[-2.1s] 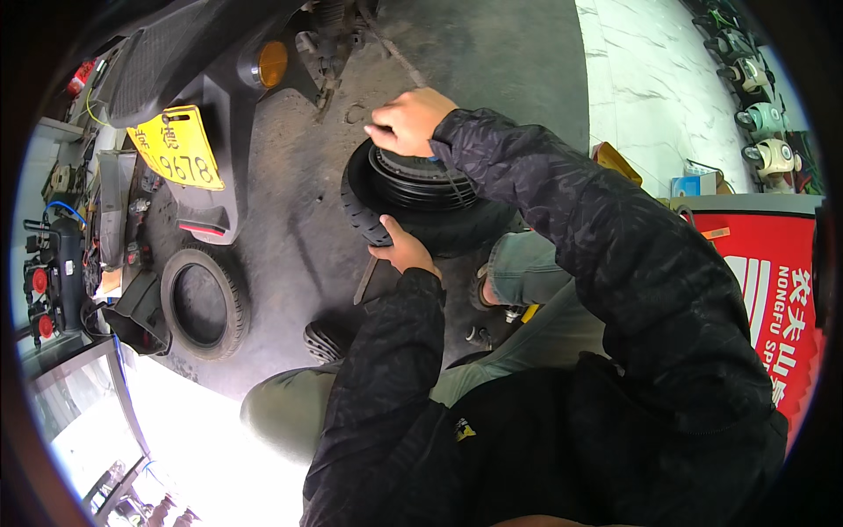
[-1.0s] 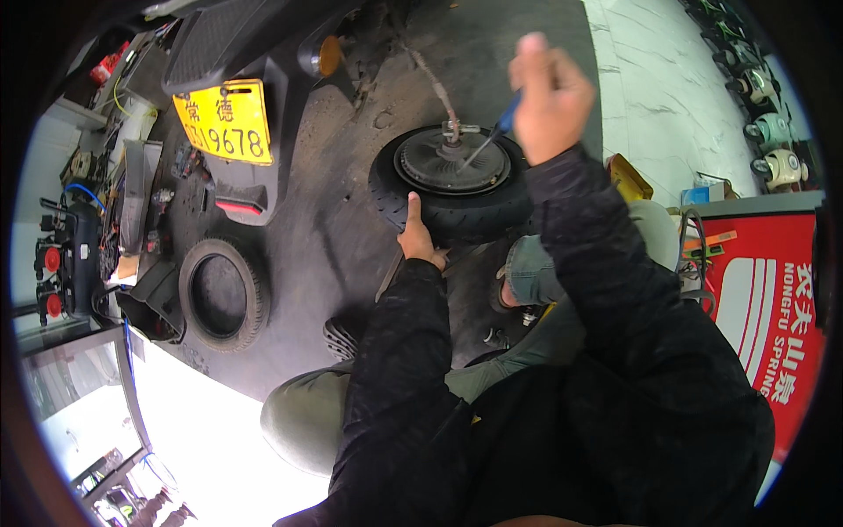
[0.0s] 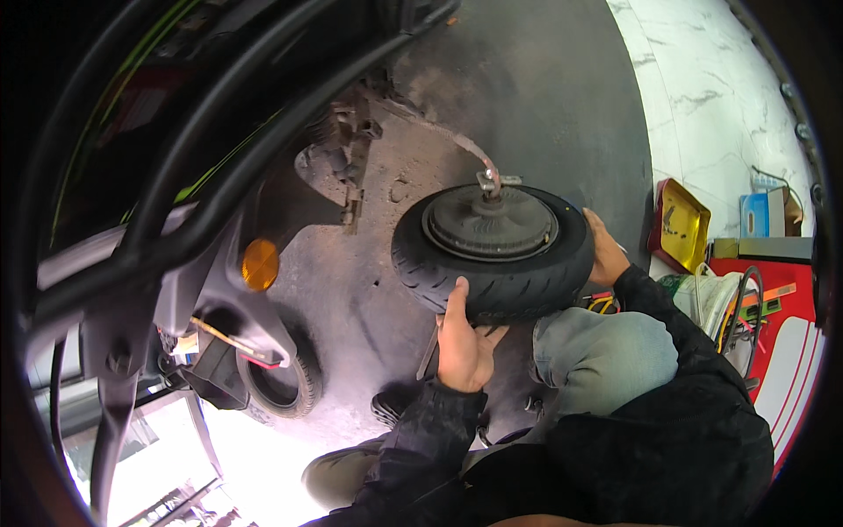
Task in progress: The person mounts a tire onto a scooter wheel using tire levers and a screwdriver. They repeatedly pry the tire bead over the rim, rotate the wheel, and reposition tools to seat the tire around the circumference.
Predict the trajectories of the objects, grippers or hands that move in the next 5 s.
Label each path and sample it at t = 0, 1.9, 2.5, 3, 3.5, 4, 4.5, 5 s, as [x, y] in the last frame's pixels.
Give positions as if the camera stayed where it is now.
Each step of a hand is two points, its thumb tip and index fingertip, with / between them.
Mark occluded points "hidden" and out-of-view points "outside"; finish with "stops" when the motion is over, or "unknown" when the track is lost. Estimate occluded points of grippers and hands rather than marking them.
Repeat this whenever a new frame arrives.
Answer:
scooter wheel with black tire: [491, 250] [457, 194] stops
flat steel tire lever: hidden [491, 316] [481, 305] [486, 308] [476, 330] [518, 220] [508, 233] [503, 193]
flat steel tire lever: [428, 350] [428, 350] [440, 320] [446, 310] [440, 324] stops
left hand: [456, 283]/[479, 282] [367, 253]/[380, 253] [439, 339]/[433, 339] [451, 312]/[440, 300] [469, 345]/[460, 345] [548, 301]/[529, 268] [423, 222]/[369, 209] [421, 224]/[368, 216]
right hand: [574, 257]/[583, 205] [511, 132]/[517, 133] [510, 310]/[506, 298] [505, 315]/[499, 301] [488, 322]/[490, 304] [515, 254]/[519, 261] [546, 238]/[559, 233] [516, 225]/[523, 216]

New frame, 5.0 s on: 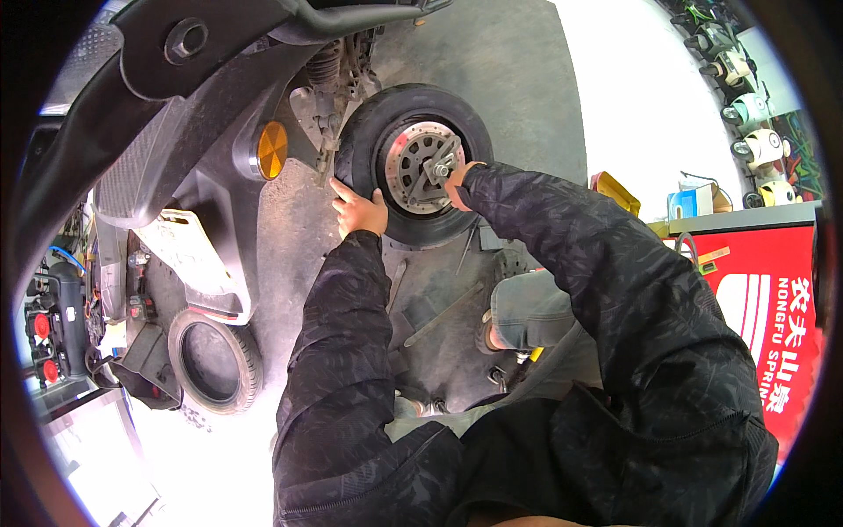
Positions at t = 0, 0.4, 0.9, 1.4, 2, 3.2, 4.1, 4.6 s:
blue-handled screwdriver: [469, 242] [469, 242] [469, 242] [469, 242] [469, 242] hidden hidden [486, 210]
flat steel tire lever: [454, 171] [460, 209] [461, 240] [457, 260] [453, 254] [455, 268] [437, 234] [437, 234]
left hand: [379, 192]/[326, 181] [372, 181]/[325, 180] [367, 183]/[323, 184] [366, 184]/[325, 183] [376, 218]/[342, 217] [344, 303]/[328, 275] [345, 340]/[331, 317] [343, 382]/[332, 368]
right hand: [464, 202]/[470, 195] [467, 224]/[479, 219] [465, 251]/[477, 260] [461, 282]/[475, 288] [462, 279]/[467, 272] [448, 292]/[453, 301] [437, 222]/[460, 211] [474, 201]/[492, 211]

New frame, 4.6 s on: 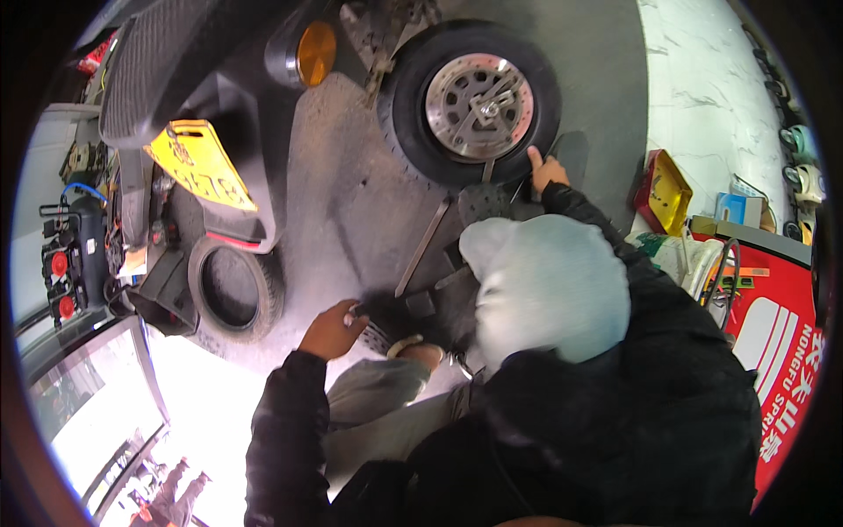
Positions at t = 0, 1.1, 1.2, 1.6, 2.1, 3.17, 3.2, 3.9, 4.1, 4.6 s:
flat steel tire lever: [423, 246] [415, 254] [424, 248] [523, 117] [516, 160] [521, 175] [520, 172] [515, 163] stops
left hand: [366, 320]/[356, 303] [394, 290]/[388, 285] [398, 291]/[391, 285] [482, 178]/[473, 169] [436, 171]/[418, 144] [395, 125]/[361, 116] [394, 125]/[360, 115] [391, 130]/[355, 114] stops
right hand: [530, 149]/[546, 162] [544, 180]/[555, 178] [528, 196]/[540, 204] [528, 114]/[502, 127] [538, 169]/[536, 180] [526, 189]/[517, 205] [523, 186]/[512, 203] [518, 157]/[502, 177] [515, 159]/[499, 178] [519, 149]/[504, 170]

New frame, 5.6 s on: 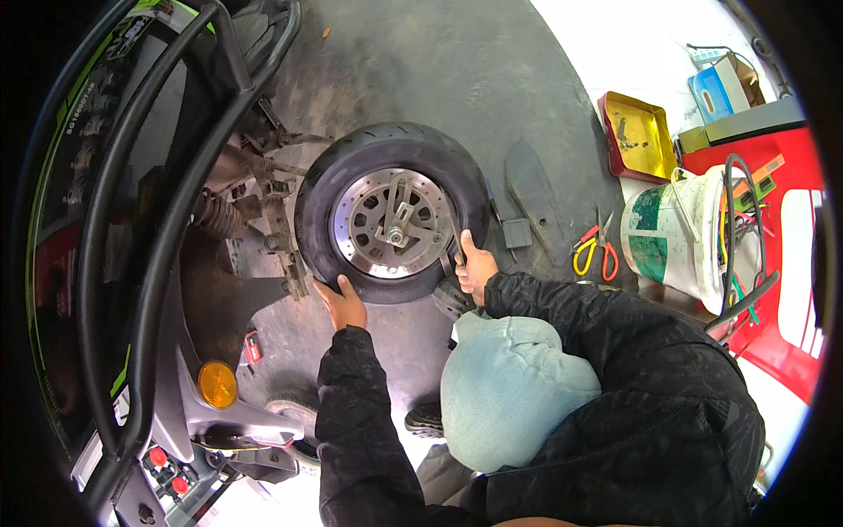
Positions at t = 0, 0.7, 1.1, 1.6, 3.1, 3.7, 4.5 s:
flat steel tire lever: [458, 237] [452, 248] [445, 241] [452, 240] [474, 249] [453, 255] [437, 265]
left hand: [339, 276]/[311, 280] [356, 295]/[331, 292] [398, 386]/[394, 381] [402, 399]/[397, 395] [360, 268]/[319, 275] [345, 257]/[318, 264] [347, 255]/[319, 263]
right hand: [466, 231]/[459, 263] [452, 235]/[453, 263] [446, 243]/[443, 269] [458, 251]/[459, 273] [487, 250]/[509, 245] [440, 262]/[464, 257] [437, 273]/[458, 266]

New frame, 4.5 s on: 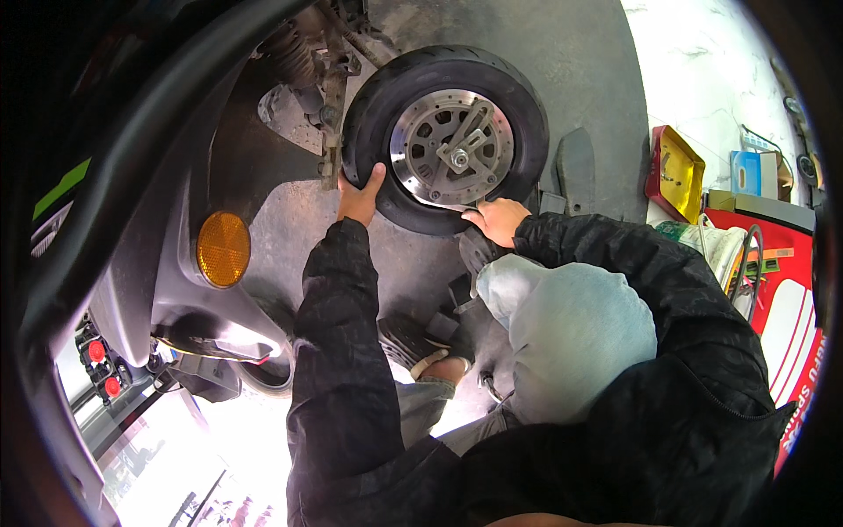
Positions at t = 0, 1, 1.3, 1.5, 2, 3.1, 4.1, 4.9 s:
flat steel tire lever: [468, 209] [427, 208] [436, 222] [413, 253] [405, 254] [402, 231] stops
left hand: [383, 167]/[340, 169] [388, 157]/[347, 157] [388, 155]/[350, 155] [390, 157]/[350, 159] [391, 231]/[387, 256] [411, 235]/[393, 237] [372, 212]/[367, 207] [327, 163]/[342, 163]
right hand: [467, 217]/[485, 218] [457, 229]/[461, 231] [452, 263]/[449, 254] [399, 261]/[414, 264] [403, 238]/[403, 254] [485, 58]/[506, 47] [481, 60]/[504, 48] [473, 60]/[495, 50]

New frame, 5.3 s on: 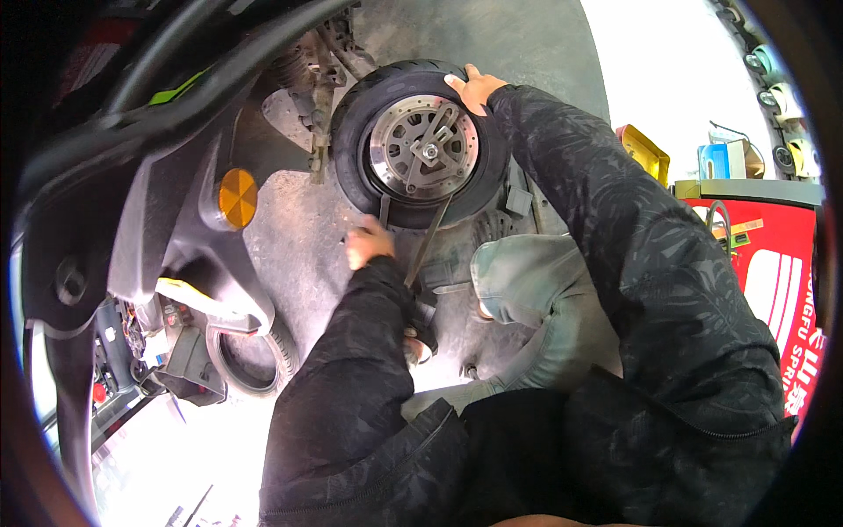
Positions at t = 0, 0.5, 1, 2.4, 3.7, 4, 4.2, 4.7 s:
flat steel tire lever: [428, 241] [441, 260] [442, 267] [335, 294] [386, 185] [386, 181] [383, 183] [371, 185]
left hand: [367, 216]/[359, 237] [434, 246]/[422, 255] [431, 248]/[419, 252] [367, 248]/[364, 238] [331, 166]/[324, 169] [329, 167]/[323, 172] [329, 166]/[324, 171] [321, 166]/[332, 165]
right hand: [449, 81]/[466, 68] [466, 105]/[471, 66] [460, 141]/[471, 125] [374, 227]/[381, 193] [408, 215]/[419, 222] [403, 210]/[412, 217] [400, 212]/[411, 220] [396, 212]/[408, 221]

